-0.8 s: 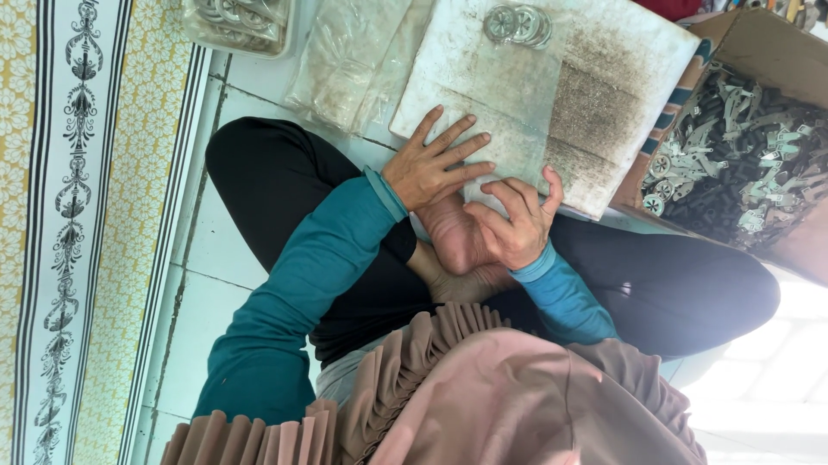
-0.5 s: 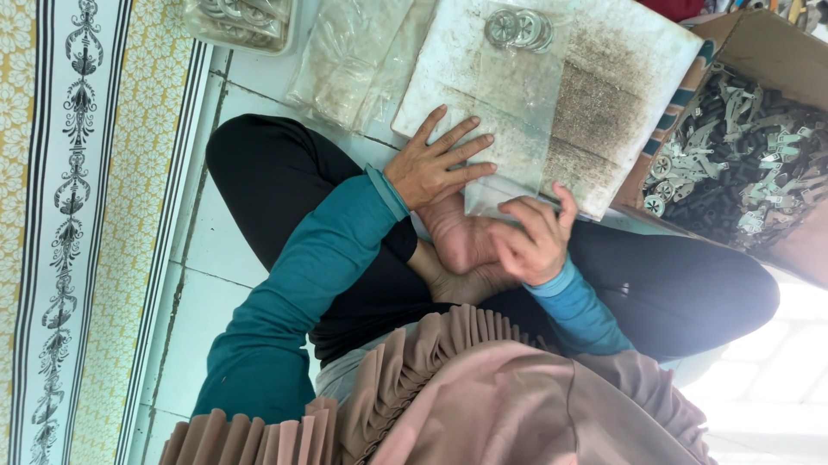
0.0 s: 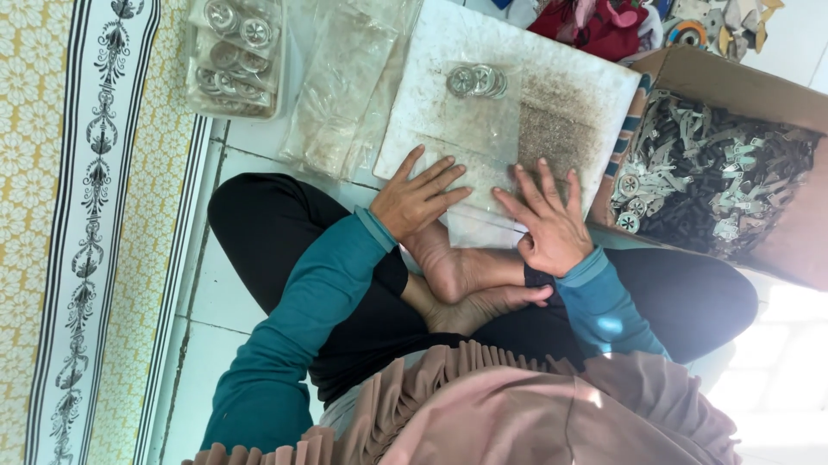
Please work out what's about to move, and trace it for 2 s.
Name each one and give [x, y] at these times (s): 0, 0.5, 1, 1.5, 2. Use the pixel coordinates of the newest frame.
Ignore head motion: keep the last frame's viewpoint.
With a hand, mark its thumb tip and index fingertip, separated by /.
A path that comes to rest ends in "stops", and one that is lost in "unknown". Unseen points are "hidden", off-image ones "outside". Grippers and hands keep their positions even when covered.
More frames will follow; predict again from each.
clear plastic bag with round metal pieces: [479, 134] [480, 125] [478, 116] [477, 112] [475, 120]
left hand: [452, 201]/[474, 188] [457, 179]/[462, 163] [485, 169]/[489, 133] [494, 186]/[495, 138] [481, 184]/[484, 146]
right hand: [528, 232]/[495, 189] [511, 172]/[509, 167] [503, 144]/[521, 111] [501, 145]/[490, 121] [503, 141]/[499, 118]

